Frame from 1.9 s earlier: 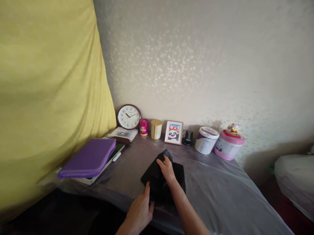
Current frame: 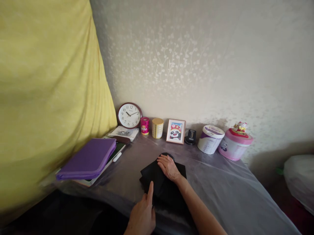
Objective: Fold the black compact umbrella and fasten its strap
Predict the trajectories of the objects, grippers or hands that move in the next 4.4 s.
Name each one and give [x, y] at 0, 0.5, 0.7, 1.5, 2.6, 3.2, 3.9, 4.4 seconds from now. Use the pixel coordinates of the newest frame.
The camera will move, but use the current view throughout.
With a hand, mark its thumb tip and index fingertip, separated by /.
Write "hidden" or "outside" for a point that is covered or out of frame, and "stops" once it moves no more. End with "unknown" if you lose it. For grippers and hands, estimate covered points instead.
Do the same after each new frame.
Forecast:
right hand: [159, 163]/[156, 161] [158, 166]/[154, 163] [174, 159]/[171, 156] [184, 180]/[183, 179] [167, 157]/[166, 158] [157, 160]/[158, 157] [153, 178]/[147, 176] [160, 155]/[158, 154]

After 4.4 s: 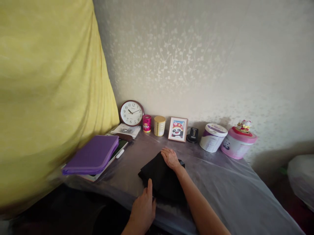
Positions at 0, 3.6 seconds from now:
black compact umbrella: [161, 176] [170, 179]
left hand: [152, 199]/[150, 179] [158, 202]/[151, 181]

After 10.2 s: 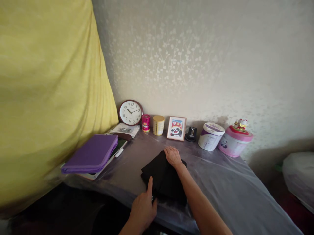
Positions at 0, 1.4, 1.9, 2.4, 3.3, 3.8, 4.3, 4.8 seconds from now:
left hand: [155, 198]/[150, 178] [155, 197]/[150, 178] [155, 197]/[150, 178] [155, 198]/[150, 178] [154, 198]/[150, 178] [152, 202]/[149, 178] [152, 204]/[158, 177] [154, 197]/[151, 178]
right hand: [164, 151]/[163, 150] [186, 171]/[184, 170] [182, 168]/[182, 170] [183, 168]/[181, 172] [159, 155]/[161, 151] [160, 156]/[161, 153] [158, 156]/[160, 153] [154, 173]/[148, 172]

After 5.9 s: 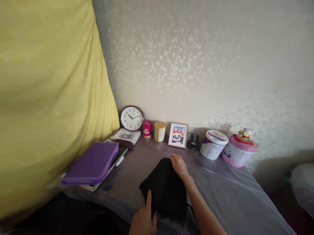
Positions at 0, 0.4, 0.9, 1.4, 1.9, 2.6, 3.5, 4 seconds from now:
right hand: [172, 157]/[170, 156] [188, 181]/[186, 181] [181, 181]/[180, 185] [163, 168]/[164, 165] [158, 169]/[161, 165] [160, 182]/[155, 180] [165, 166]/[162, 162] [174, 171]/[167, 162]

